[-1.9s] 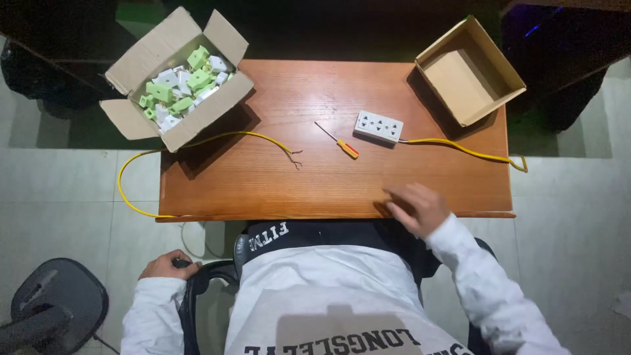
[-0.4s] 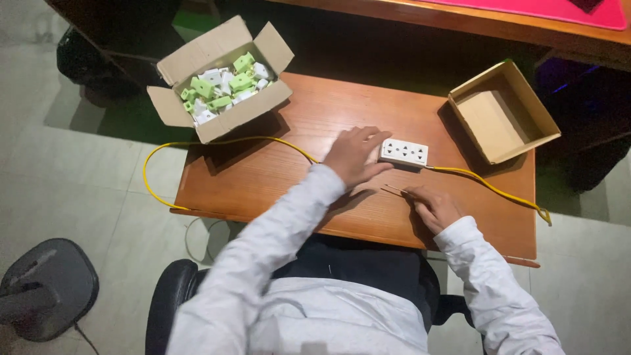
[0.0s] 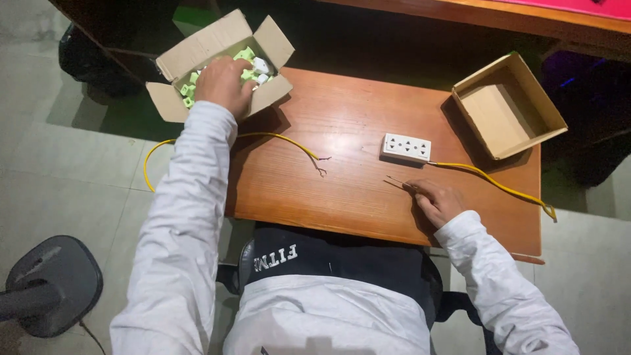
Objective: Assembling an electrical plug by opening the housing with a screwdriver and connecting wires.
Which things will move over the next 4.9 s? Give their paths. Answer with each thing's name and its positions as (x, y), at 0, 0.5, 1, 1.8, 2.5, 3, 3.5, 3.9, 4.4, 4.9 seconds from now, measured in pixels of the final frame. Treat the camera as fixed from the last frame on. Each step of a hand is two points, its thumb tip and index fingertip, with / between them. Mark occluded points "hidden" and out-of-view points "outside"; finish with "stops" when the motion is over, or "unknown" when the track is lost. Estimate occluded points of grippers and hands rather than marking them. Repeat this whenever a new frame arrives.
yellow and red screwdriver: (408, 185) (408, 185) (409, 183) (410, 178) (400, 178) (399, 179) (392, 174) stops
white plug body: hidden hidden hidden (330, 146) (360, 161) (364, 166) (358, 163) (359, 165) stops
left hand: (255, 82)/(249, 69) (250, 76)/(257, 64) (245, 89)/(254, 91) (337, 160)/(333, 149) (360, 169)/(358, 163) (364, 174)/(361, 167) (357, 170)/(356, 163) (358, 173)/(357, 166) stops
right hand: (419, 196)/(407, 186) (420, 195)/(408, 185) (420, 194)/(407, 183) (414, 184)/(400, 170) (400, 180)/(397, 172) (396, 180)/(400, 177) (385, 171)/(386, 172) (382, 174)/(385, 172) (394, 171)/(399, 170) (385, 178)/(393, 171)

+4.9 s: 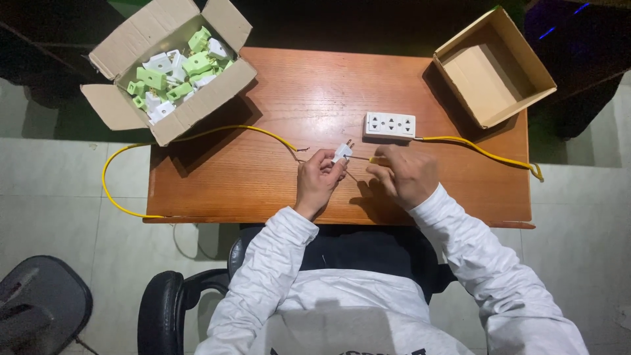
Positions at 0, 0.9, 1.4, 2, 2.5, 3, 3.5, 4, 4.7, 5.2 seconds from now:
right hand: (369, 163)/(376, 153) (370, 167)/(366, 152) (367, 171)/(366, 140) (370, 171)/(365, 138) (375, 167)/(365, 142) (376, 162)/(368, 145) (373, 169)/(365, 140) (377, 168)/(368, 143) (372, 170)/(368, 148) (389, 158)/(383, 141)

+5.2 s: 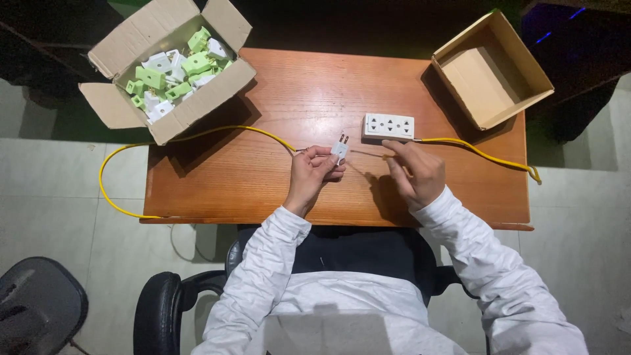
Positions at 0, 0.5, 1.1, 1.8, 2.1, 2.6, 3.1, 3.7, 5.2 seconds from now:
yellow and red screwdriver: (385, 157) (369, 160) (361, 170) (355, 169) (361, 169) (360, 160) (360, 166) (361, 165) hidden
white plug body: (339, 151) (336, 149) (335, 144) (328, 167) (327, 166) (320, 167) (332, 160) (335, 152) (337, 168)
left hand: (337, 156)/(335, 152) (335, 155)/(333, 150) (334, 148)/(333, 142) (335, 173)/(334, 152) (331, 170)/(331, 150) (318, 170)/(325, 150) (336, 164)/(335, 145) (339, 153)/(339, 137) (337, 173)/(337, 155)
right hand: (389, 160)/(383, 142) (373, 175)/(368, 160) (360, 176)/(359, 163) (344, 175)/(342, 151) (362, 172)/(362, 168) (362, 166)/(361, 162) (362, 176)/(361, 165) (365, 181)/(361, 163) (351, 155)/(347, 147)

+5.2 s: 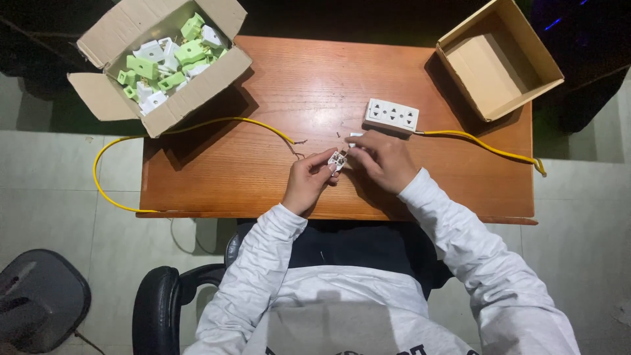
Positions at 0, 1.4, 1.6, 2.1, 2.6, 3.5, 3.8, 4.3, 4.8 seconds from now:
yellow and red screwdriver: hidden hidden hidden (382, 167) (374, 158) (369, 158) (365, 154) (361, 163) (365, 173)
metal plug pin: hidden (339, 149) (340, 150) (337, 154) (335, 153) (329, 154) (326, 154) (325, 157) (327, 162)
left hand: (336, 167)/(336, 148) (337, 155)/(336, 146) (336, 158)/(336, 148) (334, 161)/(335, 149) (333, 159)/(337, 148) (326, 156)/(333, 143) (326, 156)/(332, 142) (325, 160)/(329, 147) (332, 165)/(333, 151)
right hand: (351, 149)/(347, 141) (350, 149)/(344, 139) (353, 147)/(349, 138) (383, 172)/(388, 165) (378, 158)/(369, 158) (372, 162)/(365, 157) (364, 158)/(358, 145) (357, 164)/(358, 145) (366, 167)/(366, 159)

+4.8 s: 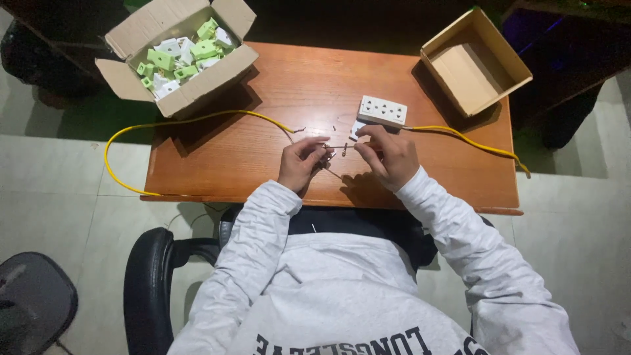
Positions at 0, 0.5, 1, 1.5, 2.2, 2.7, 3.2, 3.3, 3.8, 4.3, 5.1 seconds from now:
yellow and red screwdriver: (359, 147) (360, 147) (362, 150) (361, 144) (360, 138) stops
right hand: (359, 141)/(359, 134) (362, 144)/(361, 136) (367, 148)/(364, 141) (363, 141)/(362, 132) (364, 130)/(358, 116) (365, 131)/(360, 114) (368, 135)/(360, 118) (369, 131)/(360, 117) (368, 129)/(361, 114) (370, 125)/(363, 119) (369, 131)/(361, 121)

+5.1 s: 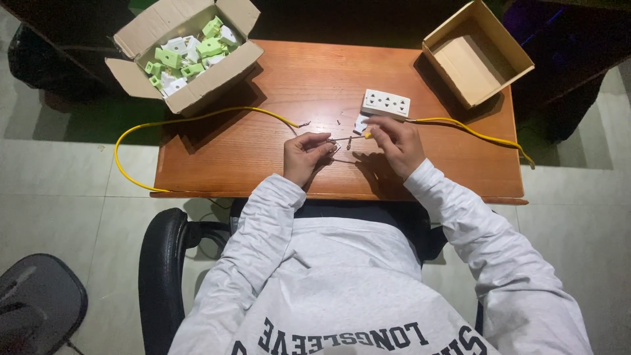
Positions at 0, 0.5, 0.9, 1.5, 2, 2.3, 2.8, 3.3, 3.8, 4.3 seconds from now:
yellow and red screwdriver: (368, 135) (369, 133) (388, 122) (382, 136) (382, 140) (381, 139) (386, 135) (388, 134) (389, 131) (380, 139)
metal plug pin: (332, 141) (332, 142) (338, 132) stops
metal plug pin: (349, 143) (349, 143) (349, 143) (349, 143) (353, 145) (350, 150) (344, 159) (338, 169) (344, 156) (343, 150)
left hand: (335, 145)/(330, 133) (336, 146)/(331, 135) (341, 137)/(337, 126) (333, 129)/(335, 116) (351, 148)/(349, 146) (354, 149)/(352, 147) (345, 172)/(345, 172) (339, 172)/(333, 169) (350, 164)/(346, 160) (346, 155)/(348, 147)
right hand: (373, 128)/(365, 118) (373, 132)/(366, 114) (394, 115)/(386, 105) (387, 140)/(380, 128) (386, 147)/(379, 135) (385, 145)/(379, 134) (388, 134)/(381, 128) (388, 130)/(381, 124) (385, 130)/(386, 126) (381, 139)/(379, 135)

